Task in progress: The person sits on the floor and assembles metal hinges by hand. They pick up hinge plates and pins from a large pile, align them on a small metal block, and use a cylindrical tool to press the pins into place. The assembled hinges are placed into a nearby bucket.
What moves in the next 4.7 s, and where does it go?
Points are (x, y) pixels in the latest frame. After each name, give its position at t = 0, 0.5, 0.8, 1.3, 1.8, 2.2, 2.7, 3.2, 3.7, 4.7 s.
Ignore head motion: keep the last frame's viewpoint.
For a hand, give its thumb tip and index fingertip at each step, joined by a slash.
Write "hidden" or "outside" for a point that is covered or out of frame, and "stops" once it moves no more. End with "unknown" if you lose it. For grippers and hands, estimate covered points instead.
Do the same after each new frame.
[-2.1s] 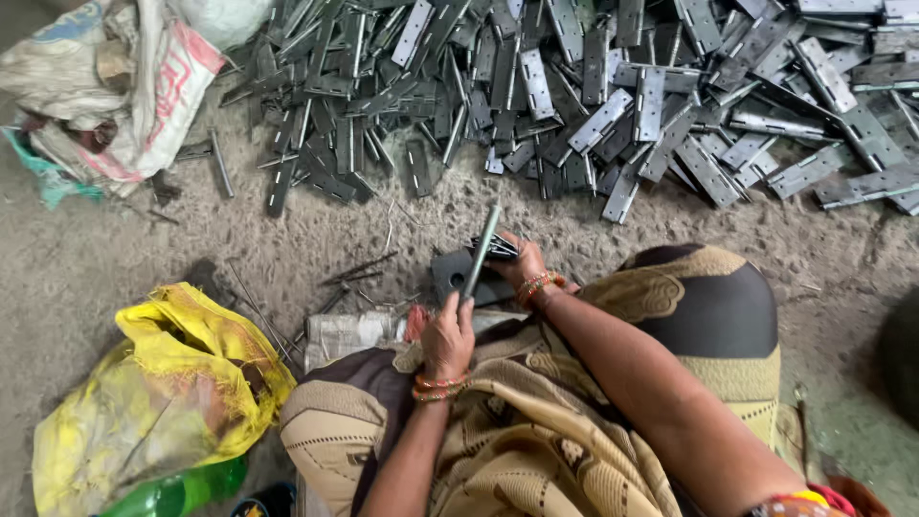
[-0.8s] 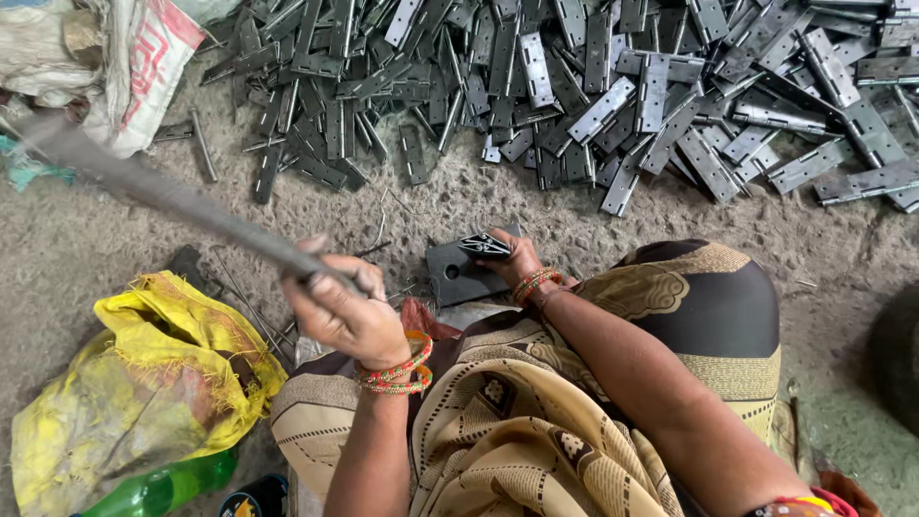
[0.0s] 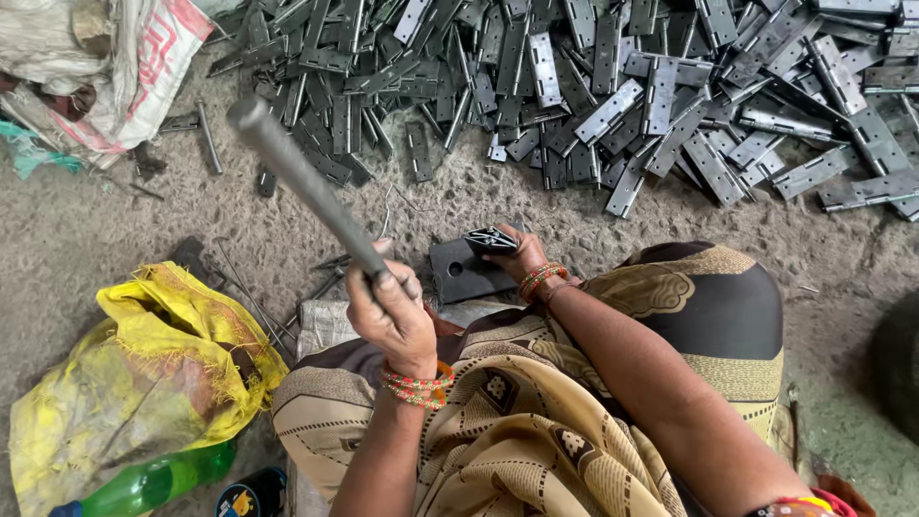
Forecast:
cylindrical steel rod: (316, 197) (471, 237) (326, 185) (472, 243) (407, 243) (417, 239) (411, 226) (412, 203) (409, 192) (411, 204)
stack of metal hinges: (490, 240) (496, 248) (489, 244) (518, 247) (517, 266) (522, 247) (515, 227) (649, 132) outside hidden
left hand: (393, 276)/(401, 254) (452, 278)/(452, 281) (378, 268)/(382, 250) (467, 276)/(460, 287) (417, 260)/(417, 272) (418, 269)/(416, 272) (433, 262)/(425, 262) (444, 256)/(438, 248) (449, 246)/(446, 240) (522, 331)/(539, 315)
right hand: (484, 258)/(484, 234) (488, 261)/(487, 239) (483, 260)/(484, 241) (511, 262)/(518, 235) (503, 279)/(510, 260) (509, 255)/(517, 241) (514, 217)/(527, 227) (669, 124)/(664, 117) outside (810, 140)/(797, 125)

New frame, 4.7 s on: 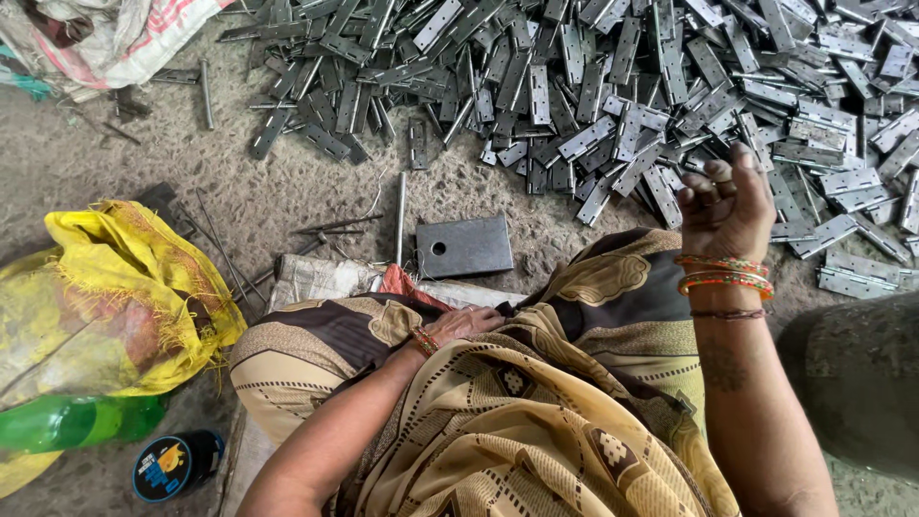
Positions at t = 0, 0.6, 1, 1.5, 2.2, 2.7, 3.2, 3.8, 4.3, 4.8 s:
steel hinge: (418, 144) (418, 144) (418, 144) (407, 104) (412, 191) (429, 146) (469, 198) (495, 189) (477, 204) (485, 234)
left hand: (489, 335)/(506, 321) (483, 340)/(488, 334) (445, 235)/(438, 231) (419, 150)/(399, 135) (405, 209)/(407, 212) (420, 182)/(409, 179) (458, 238)/(450, 228) (464, 214)/(470, 223) (448, 227)/(457, 232) (458, 243)/(452, 234)
right hand: (751, 156)/(740, 147) (540, 165)/(541, 159) (513, 171)/(516, 165) (500, 149)/(503, 142) (487, 166)/(493, 159) (485, 183)/(493, 174) (463, 204)/(483, 204) (483, 197)/(489, 188) (483, 209)/(475, 198) (480, 235)/(488, 219)

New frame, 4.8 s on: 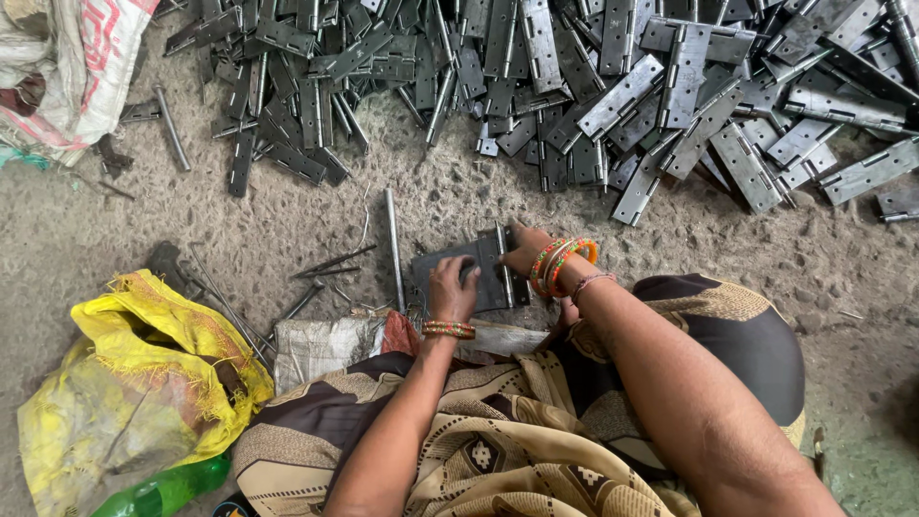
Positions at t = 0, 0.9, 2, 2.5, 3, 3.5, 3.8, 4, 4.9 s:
steel hinge: (503, 267) (500, 246) (497, 250) (503, 278) stops
steel hinge: hidden hidden (423, 105) (399, 215) (270, 183) (444, 264) (487, 256) (480, 249) (494, 275)
left hand: (477, 271)/(470, 260) (447, 84)/(436, 66) (427, 114)/(417, 97) (409, 232)/(400, 233) (320, 222)/(292, 210) (449, 283)/(433, 276) (494, 277)/(472, 276) (475, 270)/(466, 271) (486, 295)/(478, 288)
right hand: (502, 259)/(514, 232) (494, 226)/(504, 195) (491, 224)/(494, 193) (507, 240)/(509, 218) (513, 254)/(514, 231) (500, 247)/(505, 226) (475, 246)/(493, 241) (477, 247)/(487, 232) (498, 270)/(506, 243)

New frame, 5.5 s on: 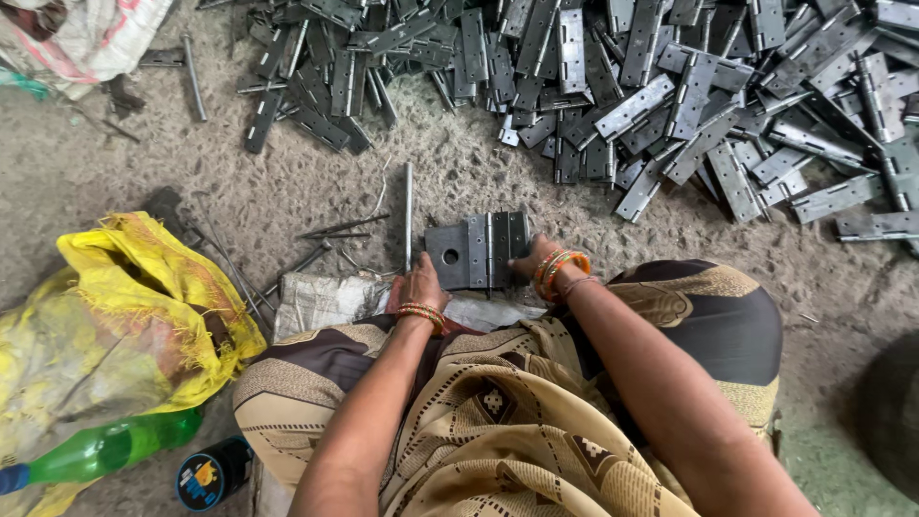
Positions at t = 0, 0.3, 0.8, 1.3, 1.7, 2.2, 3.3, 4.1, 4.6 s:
metal block with a hole: (465, 254) (462, 256) (460, 237) (451, 231) stops
steel hinge: (572, 50) (572, 50) (572, 50) (572, 50) (572, 50) (566, 3) (390, 88) (486, 195) (470, 205)
left hand: (442, 295)/(422, 258) (448, 294)/(418, 251) (434, 270)/(417, 226) (451, 198)/(448, 178) (531, 85)/(523, 75) (587, 35)/outside (413, 126)/(403, 114) (480, 217)/(469, 211) (452, 224)/(460, 218)
right hand: (509, 269)/(538, 247) (504, 269)/(535, 245) (506, 256)/(525, 240) (499, 176)/(523, 149) (551, 110)/(568, 87) (610, 64)/(624, 46) (584, 105)/(597, 82) (471, 186)/(487, 177) (473, 201)/(469, 185)

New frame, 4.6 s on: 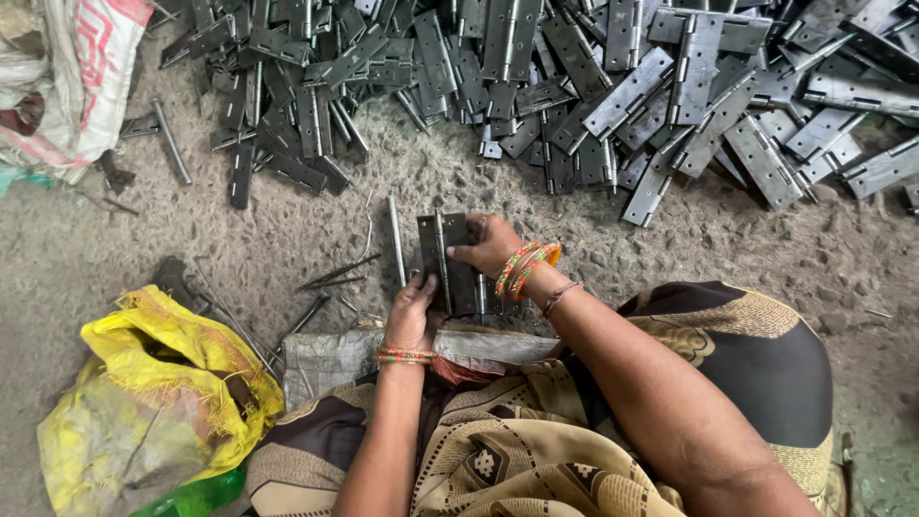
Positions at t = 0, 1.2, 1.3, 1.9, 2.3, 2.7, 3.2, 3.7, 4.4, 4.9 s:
steel hinge: (445, 261) (480, 255) (480, 255) (480, 255) hidden hidden hidden hidden hidden hidden
steel hinge: (510, 34) outside (501, 1) (458, 185) (486, 267) (491, 281) stops
steel hinge: hidden hidden hidden (515, 71) (515, 71) (515, 71) (507, 41) (438, 173) (281, 235) (413, 264)
left hand: (432, 280)/(441, 272) (483, 37)/(460, 26) (486, 36)/(462, 25) (435, 206)/(438, 202) (479, 297)/(469, 283) (479, 236)/(471, 221) (507, 83)/(485, 57) (420, 193)/(428, 194) (336, 243)/(307, 237) (422, 274)/(409, 271)
right hand: (450, 254)/(447, 234) (517, 141)/(541, 109) (519, 140)/(544, 105) (534, 156)/(557, 126) (556, 157)/(573, 131) (554, 144)/(571, 116) (534, 130)/(556, 98) (535, 144)/(553, 116) (486, 254)/(487, 235) (536, 262)/(538, 242)

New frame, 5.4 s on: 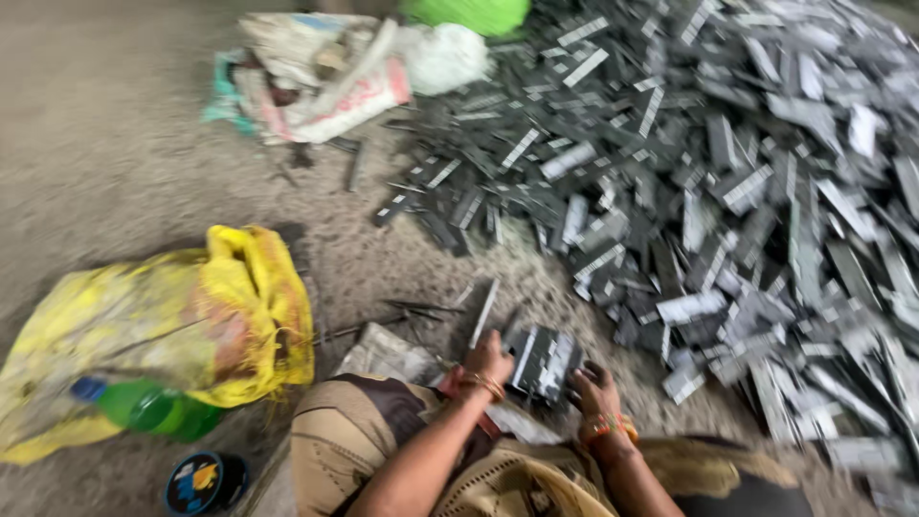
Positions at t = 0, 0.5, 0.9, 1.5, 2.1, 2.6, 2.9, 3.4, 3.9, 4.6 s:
steel hinge: (533, 344) (563, 391) (567, 385) (560, 366) (528, 343) (507, 298) (500, 329) (535, 338) (551, 337) (545, 353)
left hand: (508, 353)/(498, 336) (559, 419)/(546, 397) (559, 397)/(548, 390) (551, 384)/(556, 381) (523, 352)/(521, 354) (499, 307)/(497, 312) (488, 335)/(479, 339) (529, 363)/(522, 359) (535, 375)/(540, 363) (542, 374)/(532, 352)
right hand: (577, 371)/(584, 362) (570, 374)/(570, 372) (568, 386)/(569, 374) (575, 381)/(572, 379) (578, 358)/(578, 347) (583, 359)/(595, 352) (579, 364)/(593, 360) (586, 360)/(584, 368) (589, 348)/(603, 370) (556, 356)/(580, 387)

